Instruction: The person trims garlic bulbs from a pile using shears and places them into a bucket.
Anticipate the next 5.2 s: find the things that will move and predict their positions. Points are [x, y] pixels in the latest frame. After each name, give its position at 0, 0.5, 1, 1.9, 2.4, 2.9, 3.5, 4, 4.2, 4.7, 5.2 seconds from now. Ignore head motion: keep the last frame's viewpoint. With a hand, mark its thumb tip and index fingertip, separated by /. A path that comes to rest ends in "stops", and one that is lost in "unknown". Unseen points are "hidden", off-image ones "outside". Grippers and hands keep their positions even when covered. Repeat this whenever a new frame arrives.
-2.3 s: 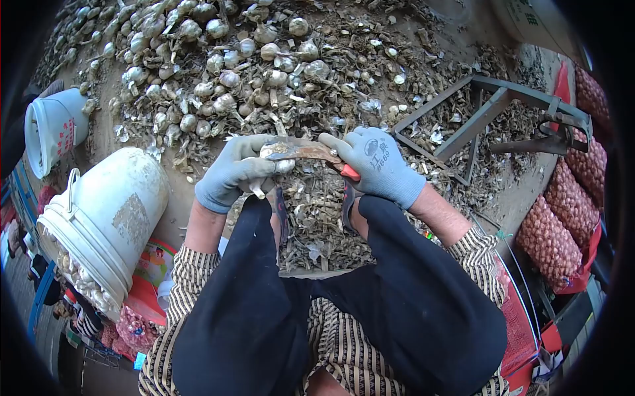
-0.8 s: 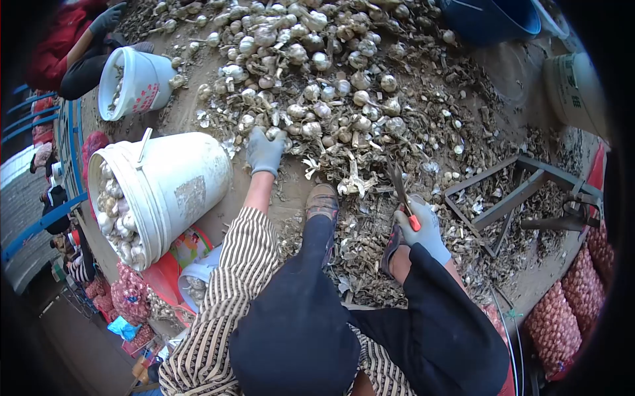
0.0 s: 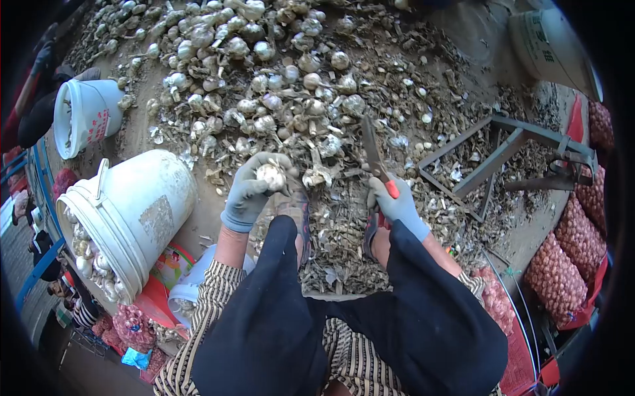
red-handled shears: [377, 163] [375, 166] [353, 168] [358, 169] hidden outside [273, 362] [297, 343] [299, 359] outside outside
garlic bulb: [271, 176] hidden hidden hidden hidden hidden [205, 345] [233, 335] [234, 358] hidden hidden
garlic bulb: hidden hidden [327, 159] [279, 160] [118, 395] outside [216, 381] [249, 369] [255, 392] [83, 315] hidden
left hand: [263, 182]/[281, 157] [270, 85]/[259, 70] [337, 171]/[327, 149] [284, 175]/[282, 138] outside/[94, 377] outside [226, 390]/[199, 368] [264, 380]/[245, 360] outside/[255, 388] [86, 313]/[76, 312] unknown
right hand: [369, 179]/[363, 168] [368, 186]/[366, 179] [368, 192]/[371, 152] [356, 188]/[358, 157] unknown

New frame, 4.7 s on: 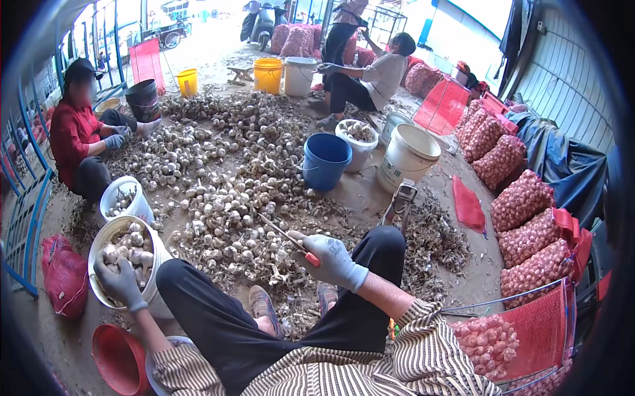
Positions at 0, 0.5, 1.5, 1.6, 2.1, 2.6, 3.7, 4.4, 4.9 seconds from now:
red-handled shears: [290, 239] [304, 225] [405, 202] [395, 211] [325, 245] [307, 246] [309, 251] [310, 255] [313, 257]
garlic bulb: hidden hidden hidden hidden [271, 225] [283, 238] [298, 239] stops
left hand: [117, 255]/[105, 250] [107, 258]/[96, 236] [226, 165]/[241, 153] [245, 151]/[258, 144] [273, 234]/[274, 233] [286, 237]/[279, 229] [300, 242]/[290, 231] [300, 246]/[292, 226] [299, 235]/[298, 238]
right hand: [296, 255]/[291, 230] [304, 243]/[300, 230] [408, 206]/[399, 210] [390, 214]/[383, 213] [323, 253]/[323, 245] [308, 254]/[311, 246] [316, 261]/[314, 245] [319, 266]/[315, 249] [317, 267]/[314, 251]

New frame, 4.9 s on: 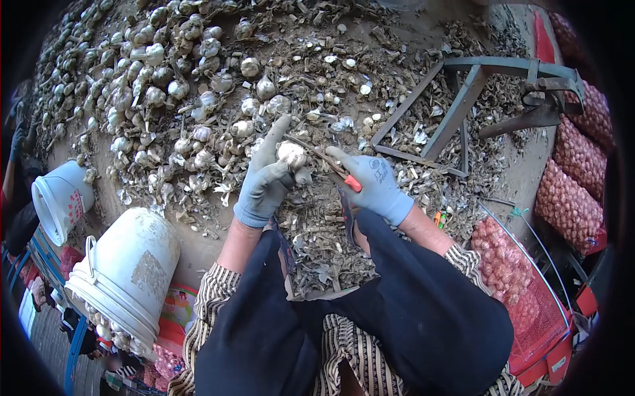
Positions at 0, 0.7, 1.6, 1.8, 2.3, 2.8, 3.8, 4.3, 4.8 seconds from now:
red-handled shears: [327, 160] [358, 133] [324, 150] [319, 150] [305, 92] [284, 61] [283, 133] [297, 145] [297, 157]
garlic bulb: [291, 154] hidden [279, 166] [292, 171] [238, 170] [243, 177] [245, 165] hidden hidden
garlic bulb: [266, 89] [263, 86] [277, 138] [287, 139] [222, 149] [235, 153] [232, 146] [236, 162] [239, 178]
garlic bulb: [250, 67] [250, 67] [250, 67] [250, 67] [250, 67] [250, 67] [246, 113] [259, 132] [268, 159]
left hand: [285, 162]/[285, 120] [273, 88]/[251, 91] [258, 142]/[275, 122] [277, 146]/[290, 132] [205, 141]/[224, 125] [226, 142]/[245, 130] [210, 125]/[245, 116] [254, 153]/[243, 121] [266, 176]/[257, 149]
right hand: [338, 181]/[330, 147] [349, 157]/[348, 158] [328, 171]/[331, 137] [329, 171]/[327, 136] [328, 111]/[325, 82] [296, 76]/[296, 58] [290, 157]/[286, 135] [296, 164]/[297, 137] [330, 166]/[306, 131]

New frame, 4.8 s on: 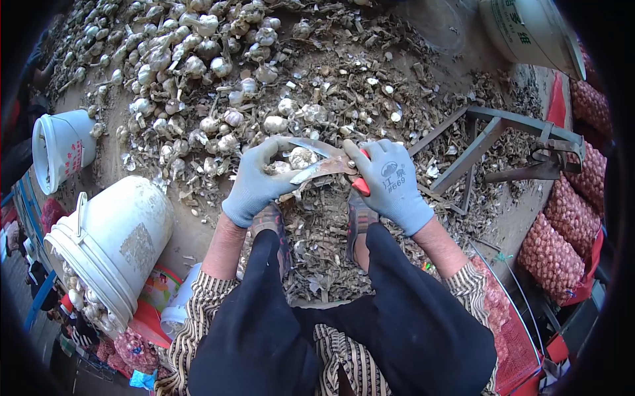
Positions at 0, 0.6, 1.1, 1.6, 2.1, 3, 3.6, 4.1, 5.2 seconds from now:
red-handled shears: [332, 163] [370, 168] [360, 173] [361, 178] [371, 160] [361, 164] [378, 146] [355, 153] [369, 168]
garlic bulb: [281, 168] [227, 197] hidden hidden hidden hidden hidden hidden hidden
garlic bulb: [302, 158] [254, 177] hidden hidden hidden hidden hidden hidden hidden
garlic bulb: hidden hidden hidden hidden [269, 86] [298, 130] hidden hidden hidden
garlic bulb: hidden hidden hidden hidden hidden hidden hidden [309, 148] [70, 316]
left hand: [305, 173]/[301, 146] [244, 201]/[246, 163] [75, 303]/[56, 316] [268, 76]/[250, 68] [277, 95]/[262, 75] [316, 142]/[306, 109] [278, 53]/[273, 31] [310, 160]/[312, 133] [67, 307]/[50, 316]
right hand: [360, 179]/[349, 141] [361, 184]/[362, 169] [351, 187]/[348, 176] [358, 203]/[360, 194] [361, 182]/[367, 165] [351, 180]/[353, 169] [372, 172]/[369, 173] [361, 177]/[367, 146] [359, 182]/[356, 171]

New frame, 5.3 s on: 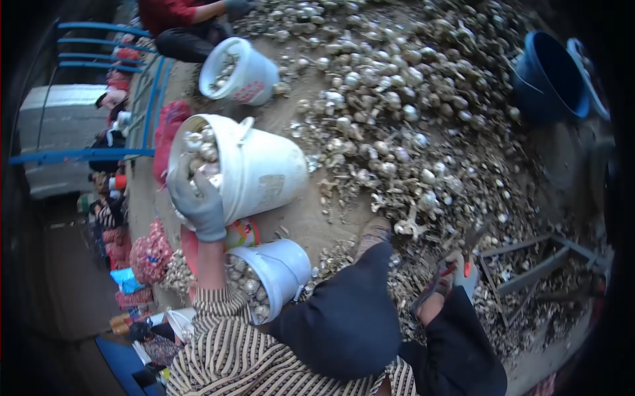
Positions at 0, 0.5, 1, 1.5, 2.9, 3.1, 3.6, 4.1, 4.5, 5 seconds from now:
red-handled shears: [466, 252] [478, 259] [467, 248] [456, 233] [459, 235] [467, 234] [456, 241] [476, 242] [462, 226] [475, 239]
pair of garlic bulbs: hidden [425, 195] [434, 188] [443, 203] [450, 214] [453, 217] [437, 206] [431, 200] [384, 186] hidden
left hand: [198, 172]/[187, 157] [431, 184]/[429, 173] [436, 196]/[438, 175] [450, 198]/[451, 192] [450, 227]/[452, 212] [451, 220]/[456, 217] [432, 213]/[445, 193] [419, 189]/[439, 179] [388, 194]/[390, 170] [193, 149]/[172, 136]
right hand: [457, 255]/[454, 252] [465, 267]/[467, 267] [459, 258]/[474, 241] [450, 248]/[467, 228] [460, 254]/[472, 227] [464, 251]/[475, 226] [448, 258]/[454, 243] [465, 249]/[463, 241] [448, 241]/[449, 234] [462, 255]/[461, 255]

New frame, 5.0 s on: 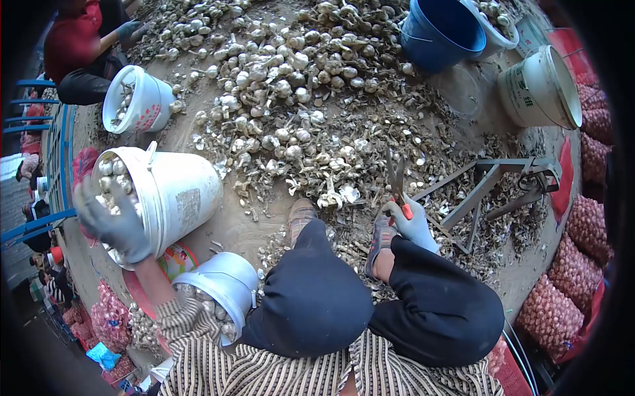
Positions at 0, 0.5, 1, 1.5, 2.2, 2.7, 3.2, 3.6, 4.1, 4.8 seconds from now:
red-handled shears: [398, 185] [399, 186] [401, 195] [396, 193] [389, 198] [381, 198] [391, 193] [382, 200] [391, 204] [402, 187]
garlic bulb: hidden hidden hidden hidden [345, 171] [354, 170] [375, 174] [363, 183] [370, 189] hidden
left hand: [108, 181]/[87, 173] [332, 158]/[328, 152] [342, 270]/[357, 265] [338, 166]/[339, 157] [342, 179]/[337, 165] [352, 175]/[343, 174] [362, 189]/[359, 158] [370, 186]/[366, 179] [375, 185]/[375, 190] [332, 154]/[333, 145]
right hand: [390, 203]/[390, 204] [390, 199]/[386, 201] [393, 208]/[389, 207] [389, 209]/[390, 204] [385, 210]/[392, 194] [383, 214]/[390, 194] [385, 207]/[387, 206] [379, 215]/[381, 199] [387, 212]/[387, 202] [394, 202]/[386, 210]

